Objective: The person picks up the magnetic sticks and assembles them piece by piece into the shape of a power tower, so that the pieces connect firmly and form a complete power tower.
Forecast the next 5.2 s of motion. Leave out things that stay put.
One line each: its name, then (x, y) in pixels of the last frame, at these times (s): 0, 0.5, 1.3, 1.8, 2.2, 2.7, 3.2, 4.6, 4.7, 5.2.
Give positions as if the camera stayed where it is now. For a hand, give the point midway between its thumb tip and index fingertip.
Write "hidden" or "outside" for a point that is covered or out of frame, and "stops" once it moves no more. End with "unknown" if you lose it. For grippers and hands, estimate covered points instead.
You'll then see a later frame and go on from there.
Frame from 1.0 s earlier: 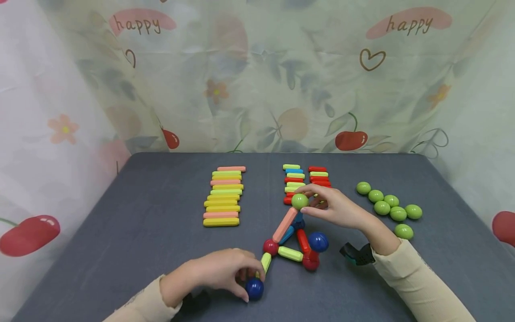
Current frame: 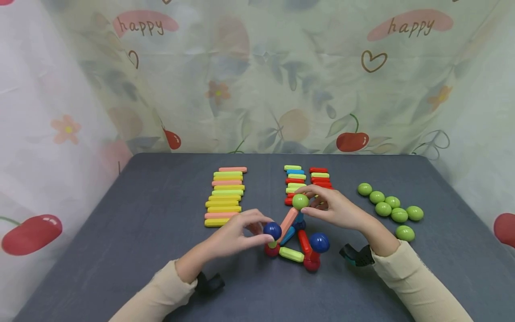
long yellow magnetic stick: (216, 223) (216, 223) (227, 227) (257, 214) (278, 222) (295, 239) (297, 245) stops
left hand: (273, 230) (271, 224) (237, 229) (256, 209) (271, 212) (289, 232) (291, 238) (286, 233) stops
right hand: (298, 202) (298, 202) (298, 202) (297, 202) (297, 202) (297, 203) (297, 203) (297, 202) (299, 202) (308, 226)

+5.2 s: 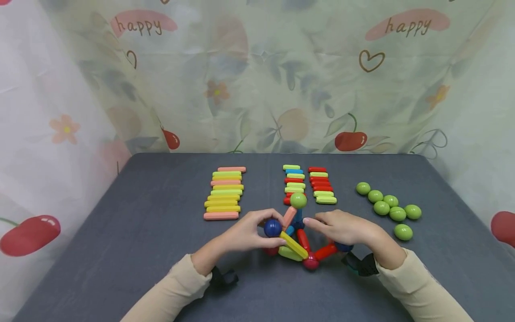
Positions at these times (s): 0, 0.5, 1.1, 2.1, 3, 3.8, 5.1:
magnetic stick-and-ball tower: (295, 236) (294, 236) (292, 235) (292, 236) (299, 243) (302, 245) (301, 247)
long pink magnetic stick: (220, 216) (220, 216) (220, 216) (246, 202) (302, 224) (305, 231) (300, 234)
left hand: (284, 231) (280, 230) (267, 222) (251, 196) (303, 225) (307, 230) (306, 233)
right hand: (306, 225) (312, 236) (303, 225) (305, 235) (311, 234) stops

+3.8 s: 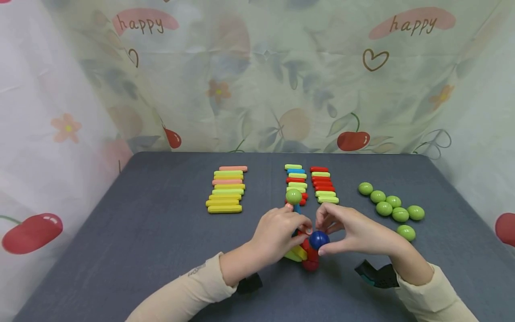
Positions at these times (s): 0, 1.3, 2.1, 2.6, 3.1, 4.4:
magnetic stick-and-ball tower: (303, 246) (303, 248) (293, 235) (289, 229) (283, 220) (281, 220)
long yellow magnetic stick: (299, 252) (299, 252) (299, 252) (291, 238) (284, 228) (284, 228)
long pink magnetic stick: (307, 232) (302, 234) (305, 229) (298, 222) (287, 211) (286, 211)
short lime magnetic stick: (328, 199) (328, 199) (328, 199) (328, 199) hidden (307, 184)
left hand: (309, 231) (308, 233) (292, 192) (284, 190) (269, 207) (267, 213)
right hand: (315, 235) (312, 235) (311, 235) (309, 227) (300, 212) (307, 187)

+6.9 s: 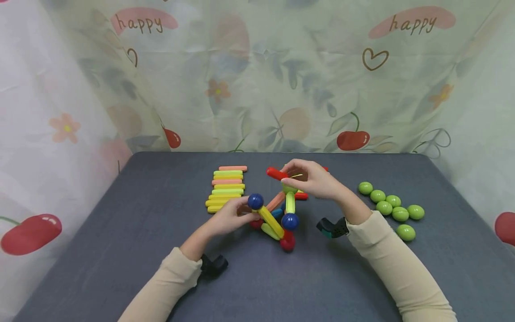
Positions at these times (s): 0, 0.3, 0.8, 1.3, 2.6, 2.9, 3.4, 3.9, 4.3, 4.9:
long yellow magnetic stick: (271, 222) (272, 222) (270, 222) (264, 223) (276, 227) (279, 229) stops
short red magnetic stick: (278, 174) (279, 185) (277, 194) (269, 196) (271, 199) stops
short red magnetic stick: (301, 196) (301, 196) (301, 196) (301, 196) (279, 211) (282, 215) stops
left hand: (261, 210) (263, 209) (262, 207) (255, 211) (261, 221) (262, 219) (260, 217) stops
right hand: (282, 180) (283, 188) (281, 194) (290, 179) (285, 213) (287, 217) (287, 219) (309, 190) (297, 190) (297, 187)

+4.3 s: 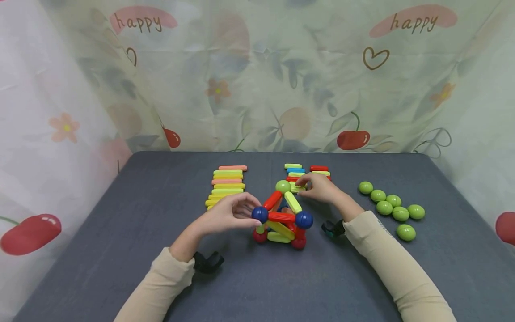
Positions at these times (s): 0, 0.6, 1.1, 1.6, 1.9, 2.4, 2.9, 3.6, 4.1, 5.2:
short lime magnetic stick: (297, 190) (297, 185) (284, 174) stops
short lime magnetic stick: (294, 184) (294, 184) (294, 184) (294, 184) (297, 185) (299, 185) (310, 196) (308, 206) stops
short red magnetic stick: (293, 180) (293, 180) (293, 180) (293, 180) (293, 180) (293, 180) (293, 180) (293, 180) (295, 180) (297, 154)
right hand: (297, 190) (297, 187) (284, 178) (296, 177) (296, 187) (299, 186) (306, 198) (309, 201) (296, 178) (294, 160)

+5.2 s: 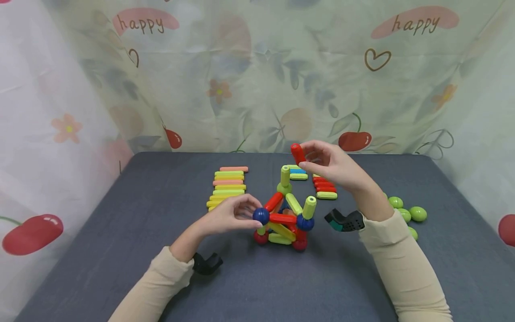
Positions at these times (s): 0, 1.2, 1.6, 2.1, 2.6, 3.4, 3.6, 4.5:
short red magnetic stick: (299, 155) (261, 207) stops
green magnetic ball: (367, 189) (367, 189) (367, 189) (366, 188) (335, 166) (285, 162) stops
right hand: (295, 161) (265, 200) (326, 165) (358, 184) (331, 165) (294, 157) (321, 153) (369, 190)

